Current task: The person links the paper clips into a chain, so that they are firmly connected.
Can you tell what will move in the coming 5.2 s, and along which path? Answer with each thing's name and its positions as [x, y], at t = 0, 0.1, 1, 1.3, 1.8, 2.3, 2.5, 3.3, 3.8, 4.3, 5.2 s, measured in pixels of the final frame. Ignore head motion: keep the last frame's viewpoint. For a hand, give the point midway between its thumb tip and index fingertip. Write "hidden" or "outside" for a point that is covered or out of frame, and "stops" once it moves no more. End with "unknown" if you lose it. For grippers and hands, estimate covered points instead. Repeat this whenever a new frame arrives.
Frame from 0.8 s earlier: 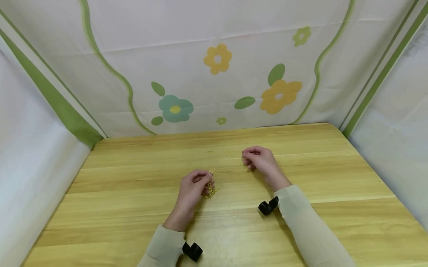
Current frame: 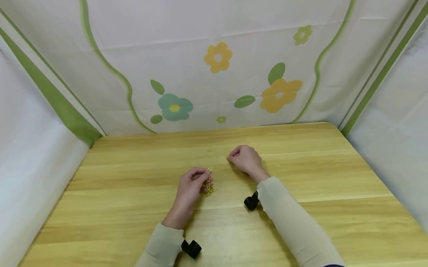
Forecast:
yellow paper clip: [227, 159] [225, 163] [227, 159] [226, 159] [226, 158] [224, 160] [225, 162] [225, 165] [222, 166] [222, 165] [222, 163]
left hand: [210, 174] [210, 174] [217, 165] stops

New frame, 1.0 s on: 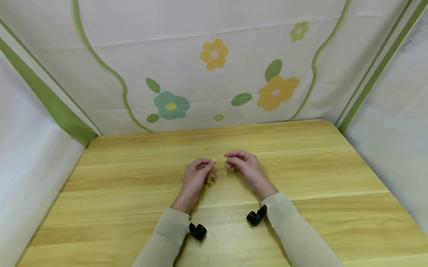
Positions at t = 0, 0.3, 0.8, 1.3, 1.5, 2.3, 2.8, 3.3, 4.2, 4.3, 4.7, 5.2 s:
yellow paper clip: [224, 157] [223, 158] [223, 157] [222, 158] [222, 160] stops

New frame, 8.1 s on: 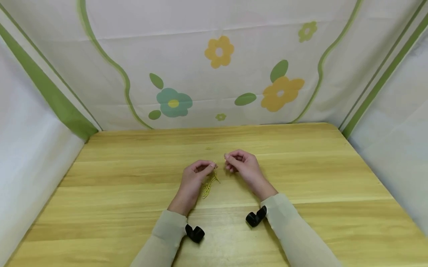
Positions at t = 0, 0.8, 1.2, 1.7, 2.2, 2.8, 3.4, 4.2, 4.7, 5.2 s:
yellow paper clip: [209, 148] [207, 149] [213, 152] [213, 147] [218, 158] [217, 159] [215, 161] [215, 163] [215, 165] [218, 163]
left hand: [216, 165] [201, 156] [202, 156] [202, 157] [204, 158] [208, 161] [211, 166] [213, 168] [212, 166] [216, 164]
right hand: [225, 158] [209, 149] [216, 151] [215, 147] [219, 157] [221, 160] [219, 161] [216, 163] [217, 166] [219, 165]

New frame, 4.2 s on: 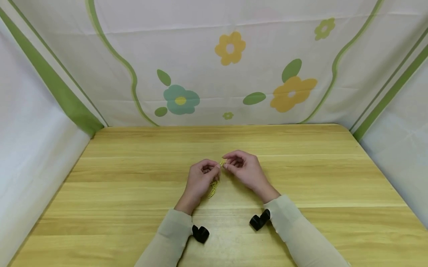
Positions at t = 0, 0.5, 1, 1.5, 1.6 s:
yellow paper clip chain: [214, 185] [213, 183] [216, 183] [239, 163] [254, 154]
left hand: [220, 168] [219, 166] [223, 165] [249, 148] [263, 138]
right hand: [223, 163] [224, 166] [226, 165] [272, 156] [289, 154]

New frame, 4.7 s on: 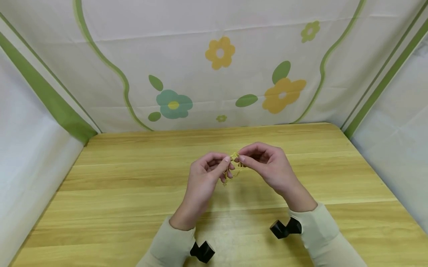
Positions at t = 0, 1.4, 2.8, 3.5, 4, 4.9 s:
right hand: [240, 158] [237, 159] [249, 161] [245, 160] [245, 159] [241, 158]

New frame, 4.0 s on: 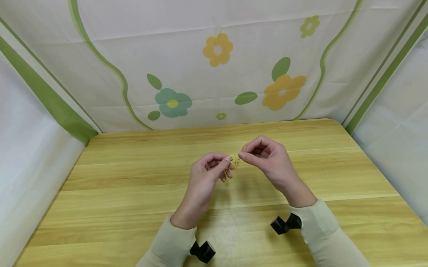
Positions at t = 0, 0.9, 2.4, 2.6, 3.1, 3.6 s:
left hand: [231, 159] [231, 159] [228, 157] [229, 159] [227, 170] [224, 160]

